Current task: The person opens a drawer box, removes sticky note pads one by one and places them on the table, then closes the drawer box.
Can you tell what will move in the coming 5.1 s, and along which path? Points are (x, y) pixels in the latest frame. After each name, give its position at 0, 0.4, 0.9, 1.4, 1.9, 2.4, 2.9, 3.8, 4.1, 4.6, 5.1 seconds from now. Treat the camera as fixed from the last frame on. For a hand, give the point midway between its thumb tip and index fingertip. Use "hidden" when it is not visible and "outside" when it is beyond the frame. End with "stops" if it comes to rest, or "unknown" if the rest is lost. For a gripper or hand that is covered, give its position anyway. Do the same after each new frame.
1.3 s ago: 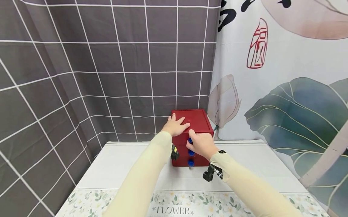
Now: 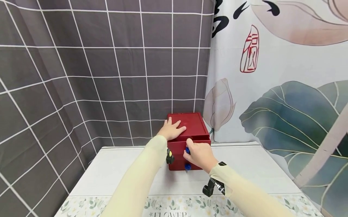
red drawer with blue knob: (188, 148) (189, 150) (189, 152) (190, 153) (190, 155) stops
right hand: (190, 150) (190, 152) (190, 154) (191, 155) (191, 158) (192, 159) (192, 159) (194, 141) (191, 144) (187, 149) (187, 148)

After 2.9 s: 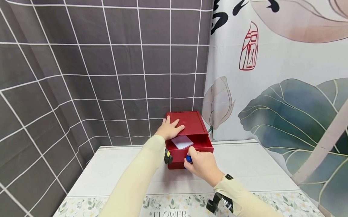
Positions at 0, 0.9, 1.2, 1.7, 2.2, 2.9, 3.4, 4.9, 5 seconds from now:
pale blue sticky note pad: (182, 142) (182, 142) (182, 142) (181, 143) (181, 143) (182, 145) (183, 145) (192, 139) (194, 138)
right hand: (191, 158) (193, 140) (190, 143) (186, 148) (186, 147) (189, 150) (190, 150) (200, 137) (202, 136)

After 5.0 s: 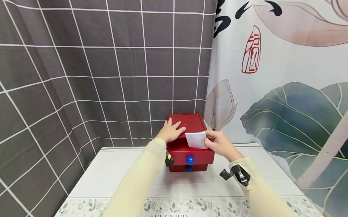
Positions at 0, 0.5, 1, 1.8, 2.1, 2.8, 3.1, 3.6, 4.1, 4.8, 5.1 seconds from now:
pale blue sticky note pad: (196, 140) (204, 132) (216, 126) (222, 136) (218, 141) (219, 155) (217, 158) stops
right hand: (204, 138) (213, 130) (226, 127) (230, 138) (227, 144) (222, 156) (220, 160) (218, 164) (219, 164) (223, 160) (226, 154)

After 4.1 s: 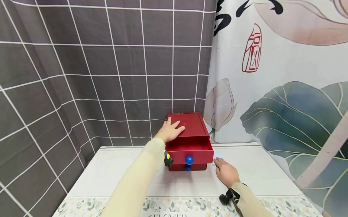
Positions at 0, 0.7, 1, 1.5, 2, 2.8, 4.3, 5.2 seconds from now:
red drawer with blue knob: (189, 157) (189, 157) (189, 157) (189, 157) (189, 157) (189, 154) (188, 144) (188, 142)
right hand: (219, 163) (223, 159) (225, 154) (216, 154) (190, 162) (190, 158) (189, 146) (190, 146)

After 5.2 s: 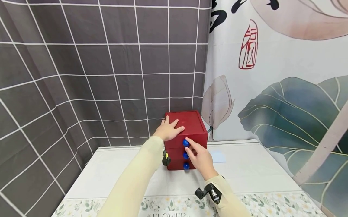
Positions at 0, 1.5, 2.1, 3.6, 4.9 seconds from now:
red drawer with blue knob: (186, 154) (186, 154) (187, 156) (188, 164) (188, 169)
right hand: (188, 144) (187, 155) (188, 159) (189, 168) (189, 173)

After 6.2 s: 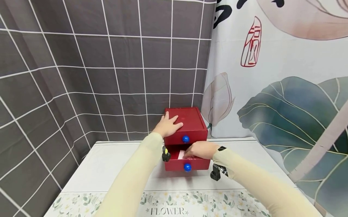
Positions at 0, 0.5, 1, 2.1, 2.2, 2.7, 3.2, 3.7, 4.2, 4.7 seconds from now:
pink sticky note pad: (184, 155) (184, 155) (185, 155) (186, 149) (187, 148) (196, 144) (210, 140) (220, 142) (223, 146) (219, 147)
right hand: (190, 159) (189, 160) (193, 158) (194, 151) (196, 149) (205, 145) (220, 142) (230, 145) (232, 149) (225, 150)

